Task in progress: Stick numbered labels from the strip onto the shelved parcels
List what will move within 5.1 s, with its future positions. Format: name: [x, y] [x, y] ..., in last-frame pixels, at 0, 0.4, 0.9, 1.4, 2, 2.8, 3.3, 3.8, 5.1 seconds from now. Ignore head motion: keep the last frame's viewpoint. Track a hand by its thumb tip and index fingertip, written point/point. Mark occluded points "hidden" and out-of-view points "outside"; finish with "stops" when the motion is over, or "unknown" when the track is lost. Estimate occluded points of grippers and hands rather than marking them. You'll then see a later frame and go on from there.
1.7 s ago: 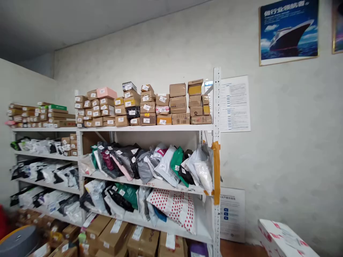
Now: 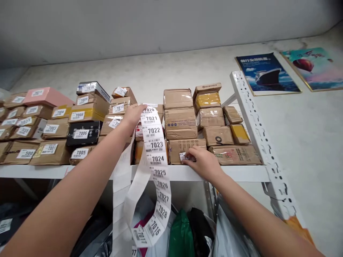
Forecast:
strip of numbered labels: [158, 168] [182, 213] [190, 207] [188, 189] [171, 190] [191, 180] [172, 186] [186, 195] [234, 216]
white label 7020: [150, 111] [181, 175] [181, 163] [176, 134] [179, 125] stops
white label 7021: [151, 120] [181, 196] [187, 184] [178, 146] [172, 150] [172, 128] [176, 99] stops
white label 7022: [153, 132] [182, 220] [191, 205] [181, 159] [171, 166] [178, 139] [167, 153] [177, 156] [227, 154]
white label 7023: [155, 146] [183, 246] [194, 225] [185, 173] [170, 184] [184, 152] [170, 168] [183, 175] [224, 175]
white label 7024: [157, 161] [169, 186] [196, 245] [190, 191] [169, 207] [189, 168] [174, 188] [187, 195] [227, 193]
white label 7025: [159, 173] [167, 182] [179, 196] [195, 213] [171, 229] [193, 185] [175, 209] [192, 220] [233, 214]
left hand: [147, 106]/[146, 111] [181, 165]/[176, 181] [187, 162]/[182, 156] [183, 147]/[178, 149] [167, 147]/[172, 160] [181, 144]/[178, 144] [166, 161]/[167, 166] [173, 162]/[178, 173] [220, 179]/[218, 192]
right hand: [185, 159]/[190, 158] [184, 165]/[182, 158] [184, 162]/[185, 159] [180, 129]/[179, 130] [174, 133]/[174, 131] [177, 123]/[176, 125] [177, 99]/[179, 92] [174, 157]/[174, 153] [225, 156]/[227, 149]

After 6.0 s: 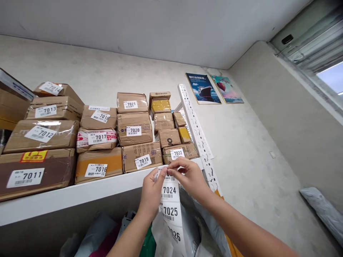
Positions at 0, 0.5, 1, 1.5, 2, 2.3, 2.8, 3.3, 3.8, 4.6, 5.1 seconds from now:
strip of numbered labels: [171, 211] [177, 209] [175, 206] [177, 211] [177, 203] [179, 196] [175, 201] [174, 205] [173, 208] [166, 195] [172, 197]
white label 7023: [167, 173] [165, 138] stops
white label 7024: [169, 192] [167, 168] [162, 165] [165, 170] [157, 159] [161, 128] [164, 121] [162, 122] stops
white label 7025: [170, 213] [172, 182] [167, 178] [170, 182] [165, 171] [166, 153] [165, 161] [158, 162] [161, 163] [161, 106] [160, 106]
left hand: [166, 167]/[166, 177] [168, 176]/[166, 183] [160, 172]/[161, 174] [169, 172]/[168, 167] [165, 157]/[162, 157] [167, 156]/[165, 167] [165, 164]/[164, 174] [159, 166]/[159, 178] [159, 157]/[158, 168] [158, 179]/[157, 184] [165, 182]/[163, 188]
right hand: [167, 170]/[167, 172] [168, 136]/[166, 136] [162, 152]/[160, 152] [166, 168]/[169, 166] [162, 151]/[161, 152] [166, 124]/[165, 124] [165, 122]/[166, 111] [160, 155]/[159, 156] [163, 157]/[165, 157] [164, 107]/[161, 97] [157, 114]/[157, 105]

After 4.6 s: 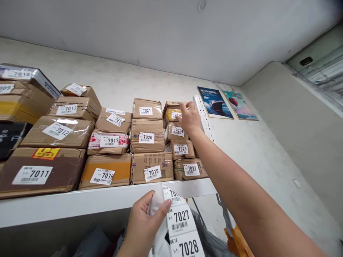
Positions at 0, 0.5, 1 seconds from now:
strip of numbered labels: [180, 221] [188, 226] [190, 232]
left hand: [171, 198]/[168, 203] [180, 203]/[175, 210] [179, 206]/[175, 212]
right hand: [179, 116]/[177, 106] [171, 123]/[172, 113] [182, 149]/[179, 145]

